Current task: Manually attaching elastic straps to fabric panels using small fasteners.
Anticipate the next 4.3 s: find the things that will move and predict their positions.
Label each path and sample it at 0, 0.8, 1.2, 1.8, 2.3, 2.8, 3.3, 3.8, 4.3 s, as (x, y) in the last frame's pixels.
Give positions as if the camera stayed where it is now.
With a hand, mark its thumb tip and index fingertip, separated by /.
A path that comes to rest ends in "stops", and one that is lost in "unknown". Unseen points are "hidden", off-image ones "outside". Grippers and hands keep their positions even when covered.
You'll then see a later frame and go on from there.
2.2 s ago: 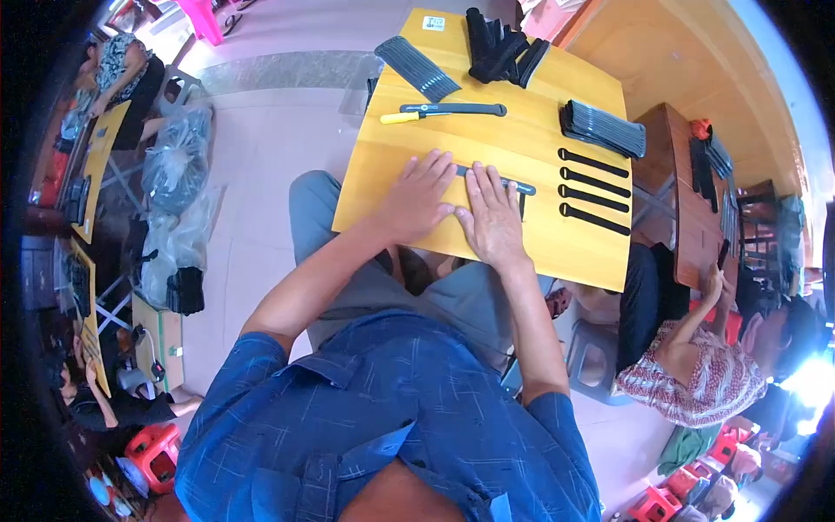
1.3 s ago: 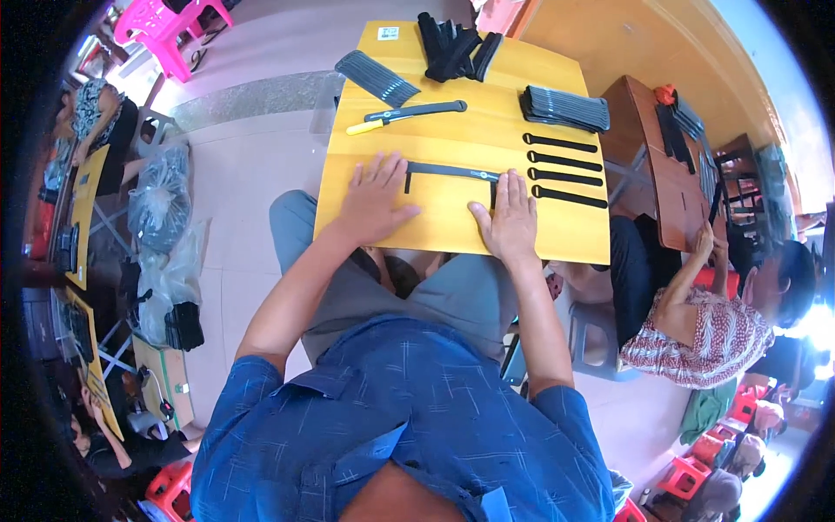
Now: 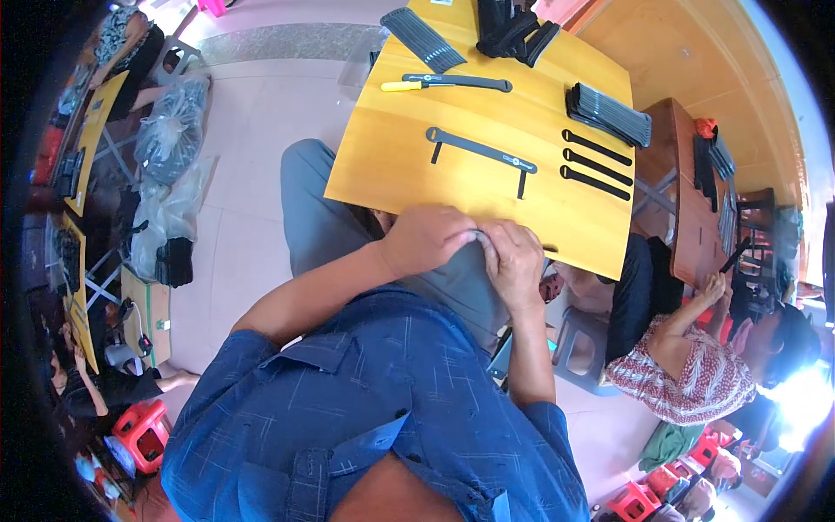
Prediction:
black hook-and-loop strap: (511, 241) (480, 169) (480, 155) (483, 152) (481, 162) (481, 146) (481, 145) (480, 142) (481, 138)
left hand: (469, 243)/(471, 229) (430, 149)/(422, 163) (422, 144)/(415, 153) (425, 143)/(413, 154) unknown
right hand: (487, 238)/(486, 228) (534, 191)/(532, 189) (540, 178)/(536, 175) stops

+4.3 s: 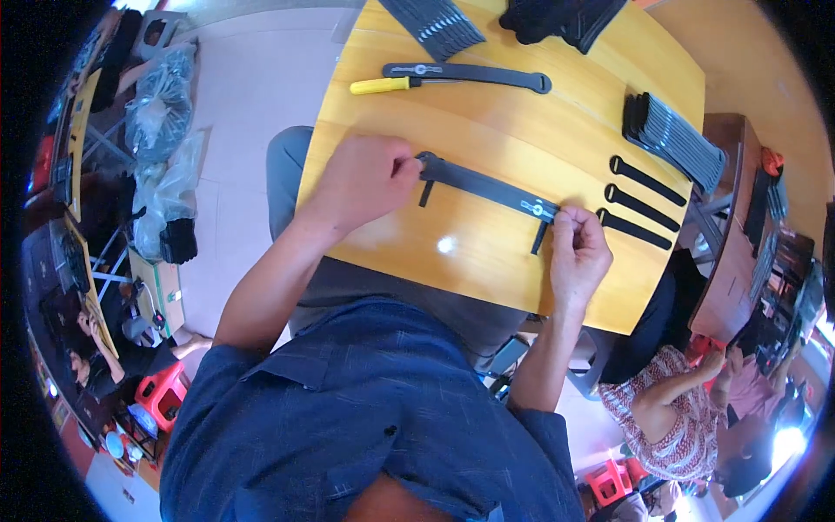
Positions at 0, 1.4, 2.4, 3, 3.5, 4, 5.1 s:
black hook-and-loop strap: (635, 230) (635, 230) (635, 230) (635, 230) (635, 230) (635, 230) (511, 288)
left hand: (415, 166)/(400, 177) (417, 157)/(403, 165) (485, 241)/(494, 179) (433, 214)/(429, 146) unknown
right hand: (563, 214)/(562, 214) (562, 205)/(564, 209) (500, 221)/(531, 184) (497, 220)/(533, 183) (507, 229)/(557, 197) (539, 235)/(586, 212) (516, 304)/(511, 295)

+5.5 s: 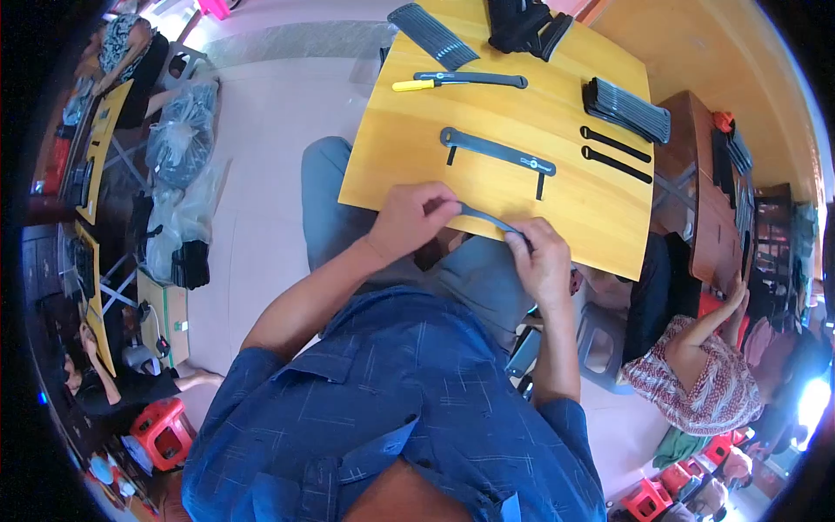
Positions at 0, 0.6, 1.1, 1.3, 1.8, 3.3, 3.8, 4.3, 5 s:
black hook-and-loop strap: (489, 218) (493, 172) (494, 165) stops
left hand: (456, 210)/(454, 207) (436, 152)/(435, 164) (436, 147)/(430, 154) (437, 148)/(430, 153) (436, 146)/(427, 152) (446, 147)/(438, 155) (444, 145)/(437, 152) (444, 146)/(437, 154) (438, 145)/(428, 152)
right hand: (514, 235)/(516, 228) (556, 190)/(551, 184) (557, 181)/(554, 181) (557, 182)/(555, 180) (556, 182)/(554, 182) (563, 180)/(561, 180) (561, 178)/(559, 181) (561, 180)/(559, 181) (555, 176)/(553, 180)

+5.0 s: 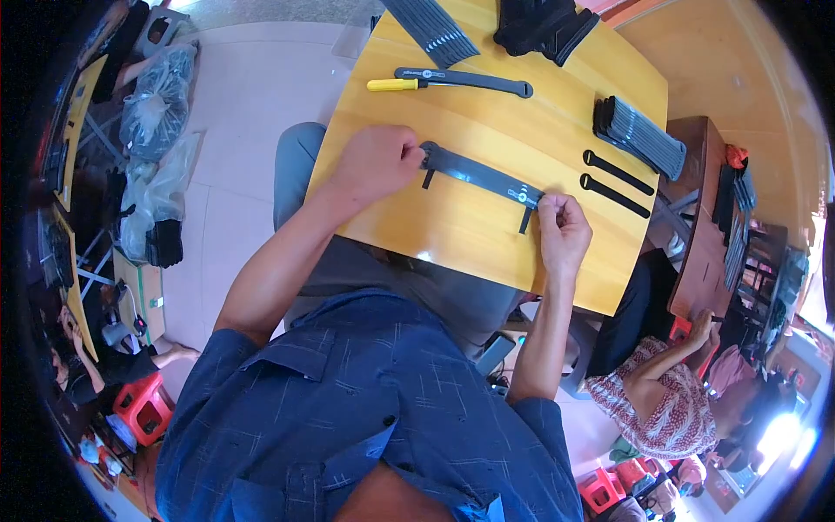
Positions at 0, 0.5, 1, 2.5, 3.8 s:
left hand: (417, 153)/(405, 158) (420, 155)/(405, 159) (419, 157)/(407, 164) (417, 158)/(404, 161) (432, 215)/(427, 149)

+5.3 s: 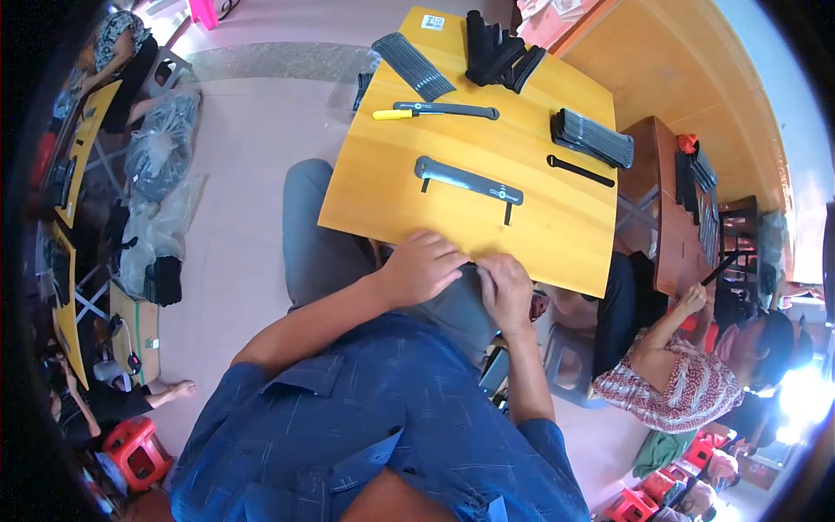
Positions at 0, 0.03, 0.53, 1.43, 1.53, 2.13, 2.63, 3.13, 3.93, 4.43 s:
black hook-and-loop strap: (475, 262) (474, 263) (465, 221) (464, 199) stops
left hand: (455, 277)/(466, 255) (455, 276)/(464, 257) (407, 205)/(402, 208) (410, 179)/(403, 185) stops
right hand: (485, 270)/(482, 261) (482, 269)/(480, 261) (506, 243)/(506, 234) (521, 212)/(523, 208) stops

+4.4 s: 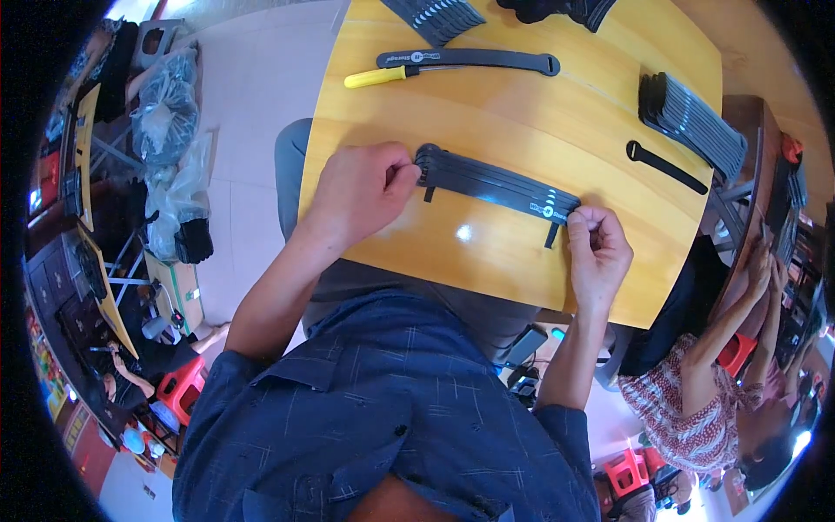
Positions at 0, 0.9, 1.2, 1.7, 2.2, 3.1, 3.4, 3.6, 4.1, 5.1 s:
black hook-and-loop strap: (494, 192) (496, 187) (495, 184) (498, 173) (500, 179) (495, 186) stops
black hook-and-loop strap: (668, 167) (668, 167) (668, 167) (668, 167) (668, 167) (668, 167) (668, 167) (668, 167) (673, 174) (488, 300)
left hand: (413, 171)/(401, 178) (413, 167)/(400, 174) (413, 161)/(402, 170) (419, 150)/(408, 153) (414, 157)/(411, 134) (448, 226)/(433, 149) (447, 222)/(432, 148) (446, 217)/(426, 146) (433, 238)/(423, 183) (464, 308)/(461, 297)
right hand: (575, 213)/(575, 214) (574, 208)/(574, 210) (574, 203)/(576, 205) (575, 192)/(578, 194) (580, 197)/(586, 196) unknown

